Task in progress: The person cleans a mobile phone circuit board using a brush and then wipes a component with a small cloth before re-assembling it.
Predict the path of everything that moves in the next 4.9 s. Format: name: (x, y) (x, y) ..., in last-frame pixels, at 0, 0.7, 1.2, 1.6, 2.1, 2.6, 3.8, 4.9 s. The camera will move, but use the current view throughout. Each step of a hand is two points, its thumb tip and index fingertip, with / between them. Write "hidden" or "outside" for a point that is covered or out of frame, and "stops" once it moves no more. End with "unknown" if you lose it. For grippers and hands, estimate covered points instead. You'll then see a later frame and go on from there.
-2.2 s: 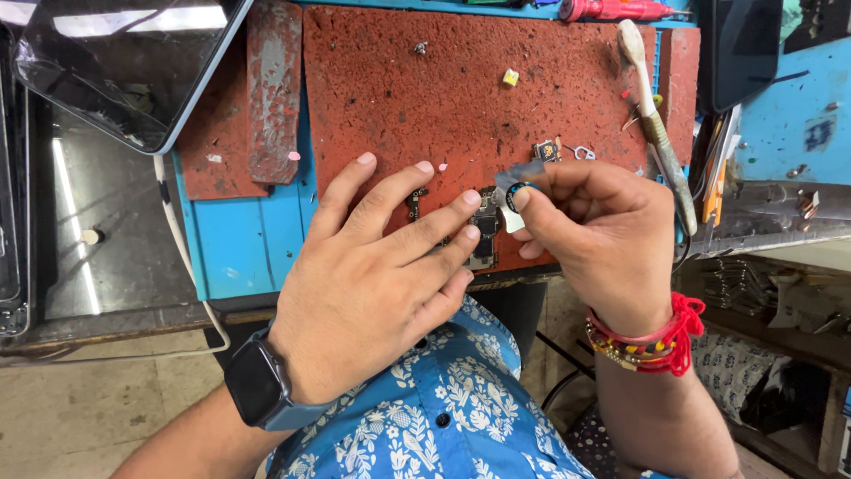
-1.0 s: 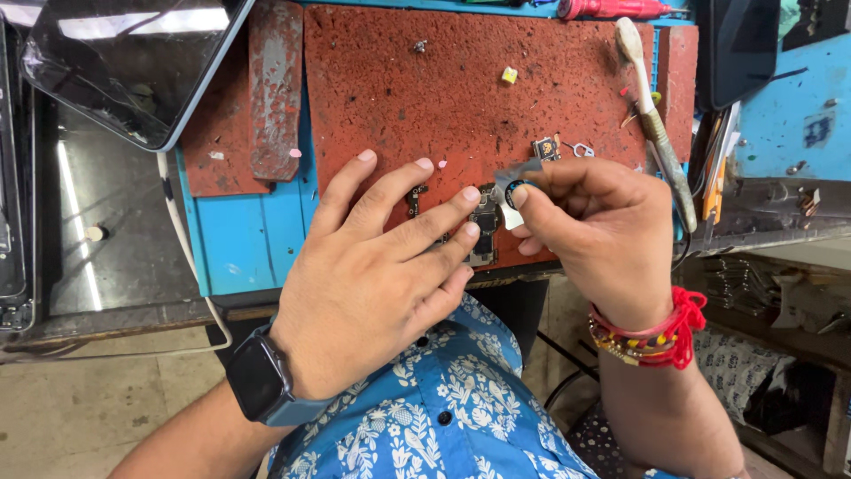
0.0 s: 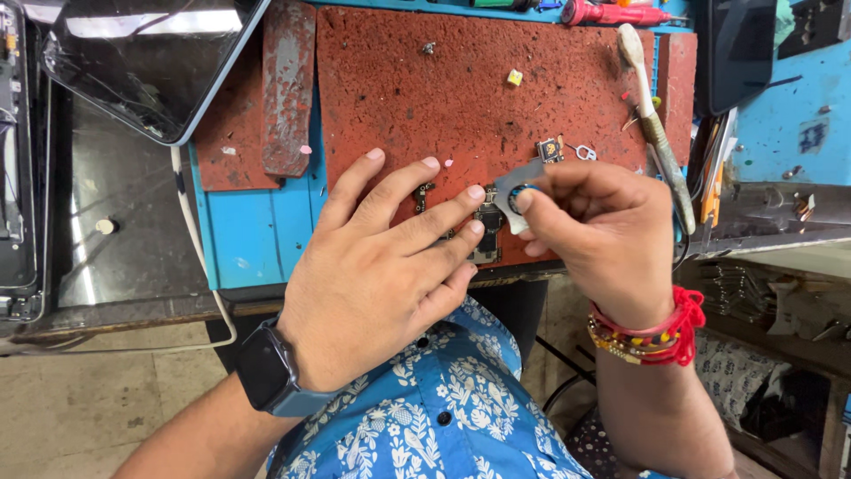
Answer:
flat metal pry tool with round blue sticker: (520, 197) (522, 198) (523, 195) (518, 196) (553, 190) (557, 193) (563, 222) hidden
left hand: (468, 271)/(469, 234) (469, 269)/(471, 233) (469, 270)/(471, 234) (469, 270)/(471, 234) (469, 271)/(476, 224) (491, 267)/(496, 206) (485, 269)/(488, 177) (480, 274)/(482, 178)
right hand: (531, 194)/(529, 176) (528, 198)/(528, 180) (530, 198)/(526, 180) (528, 195)/(522, 182) (557, 187)/(564, 147) (558, 191)/(567, 142) (584, 203)/(592, 195) (497, 208)/(498, 196)

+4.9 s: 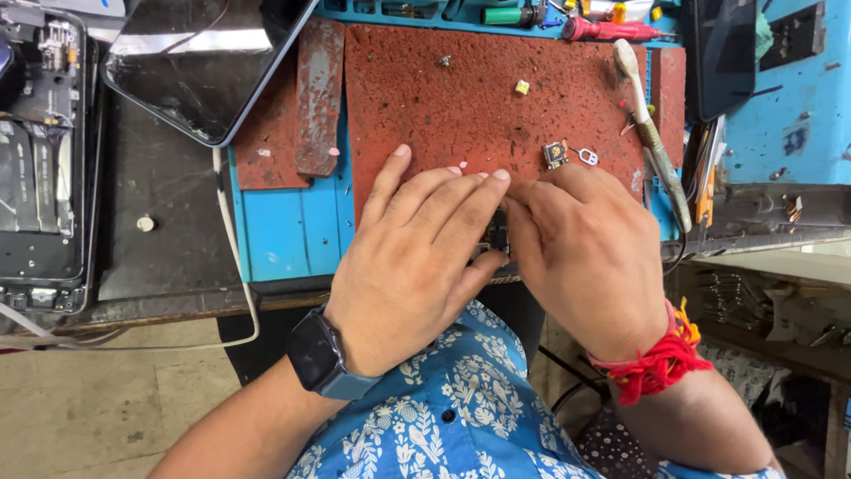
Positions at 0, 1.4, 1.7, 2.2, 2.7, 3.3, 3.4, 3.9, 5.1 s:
white toothbrush with wrapped handle: (649, 134) (649, 134) (649, 134) (649, 134) (649, 134) (659, 129) (658, 126) (564, 262) (633, 129)
left hand: (497, 265)/(500, 173) (493, 268)/(498, 147) (494, 270)/(499, 146) (499, 270)/(497, 143) (507, 268)/(494, 180) (468, 254)/(466, 152) (430, 234)/(422, 138) (501, 266)/(502, 139) (501, 261)/(510, 146)
right hand: (511, 204)/(512, 193) (508, 197)/(517, 195) (503, 199)/(527, 201) (641, 207)/(638, 223) (650, 210)/(672, 207) (661, 184)/(681, 164) (675, 176)/(691, 153) (598, 309)/(585, 265) (566, 210)/(586, 177)

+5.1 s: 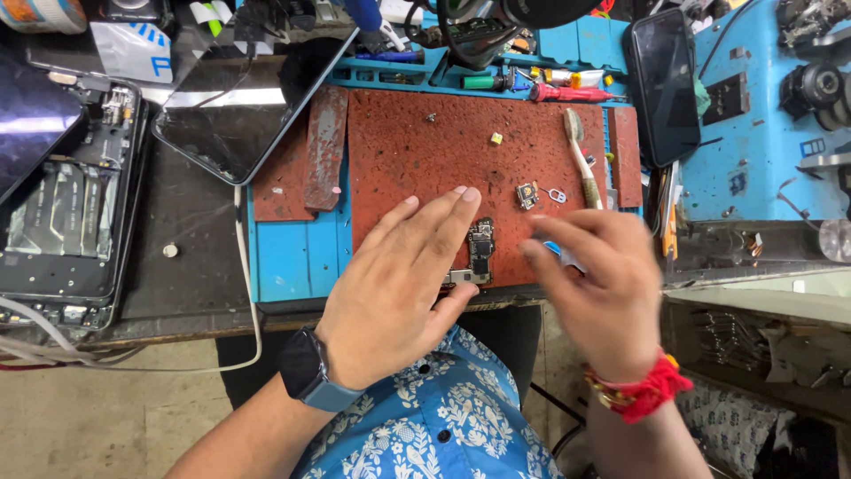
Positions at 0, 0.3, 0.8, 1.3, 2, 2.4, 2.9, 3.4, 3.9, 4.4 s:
white toothbrush with wrapped handle: (586, 177) (586, 177) (586, 177) (586, 177) (586, 177) (610, 201) (526, 303) (524, 295) (521, 294) (523, 305)
left hand: (472, 291)/(470, 189) (469, 291)/(466, 190) (467, 290)/(467, 190) (463, 288)/(468, 191) (471, 290)/(469, 190) (447, 297)/(435, 197) stops
right hand: (529, 246)/(543, 217) (485, 232)/(491, 222) (489, 236)/(493, 223) (488, 236)/(496, 234) (582, 229)/(604, 221) (614, 238)/(624, 205) (554, 350)/(534, 299) (546, 352)/(526, 297) (548, 349)/(526, 298) (547, 348)/(517, 299)

